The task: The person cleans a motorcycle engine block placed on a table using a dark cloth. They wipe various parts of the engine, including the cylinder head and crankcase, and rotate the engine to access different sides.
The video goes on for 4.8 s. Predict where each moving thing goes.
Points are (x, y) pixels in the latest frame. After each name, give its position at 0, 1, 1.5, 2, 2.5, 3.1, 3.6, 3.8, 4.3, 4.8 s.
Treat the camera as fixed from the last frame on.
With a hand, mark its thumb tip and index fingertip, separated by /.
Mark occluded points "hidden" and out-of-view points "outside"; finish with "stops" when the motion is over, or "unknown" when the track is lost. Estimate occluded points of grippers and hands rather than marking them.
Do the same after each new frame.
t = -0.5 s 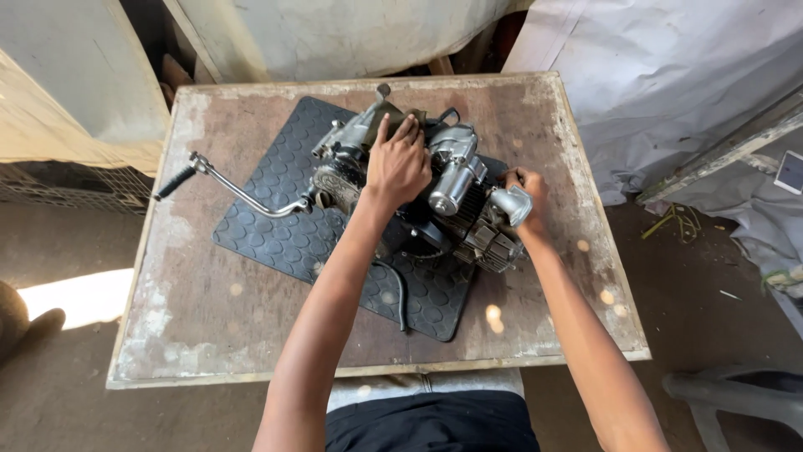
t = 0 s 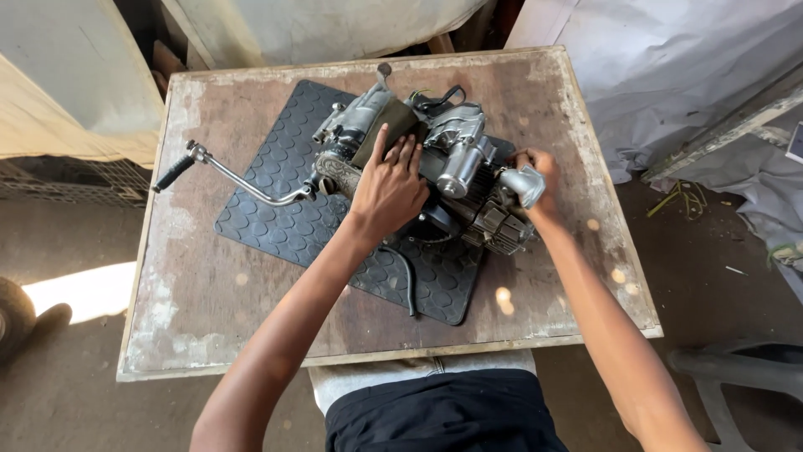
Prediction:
dark olive cloth: (390, 131) (400, 125) (395, 130) (395, 126) (348, 166) (345, 177) (336, 178) (356, 177) (341, 172) (325, 164)
left hand: (423, 183)/(417, 144) (434, 182)/(428, 135) (429, 185)/(420, 136) (428, 187)/(420, 138) (415, 220)/(363, 163) (417, 164)/(344, 158) (394, 154)/(331, 161) (416, 159)/(350, 155) (410, 167)/(350, 159) (380, 157)/(315, 150)

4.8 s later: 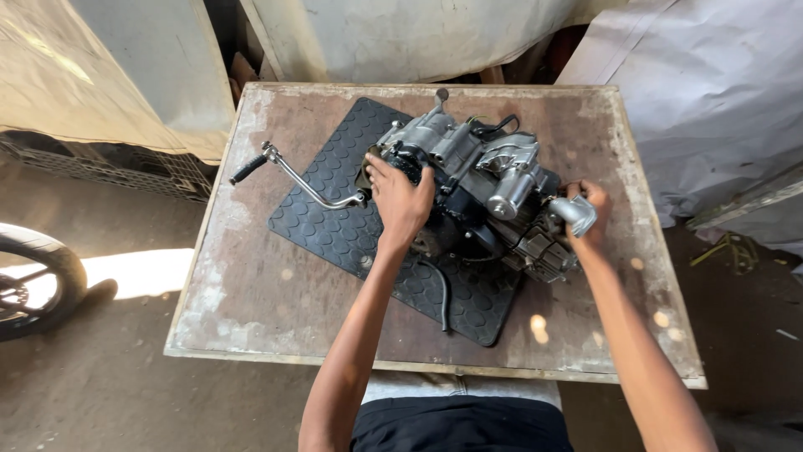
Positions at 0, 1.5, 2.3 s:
dark olive cloth: (376, 169) (408, 180) (410, 204)
left hand: (430, 169)/(368, 156) (433, 189)/(416, 173) (406, 213)/(404, 204)

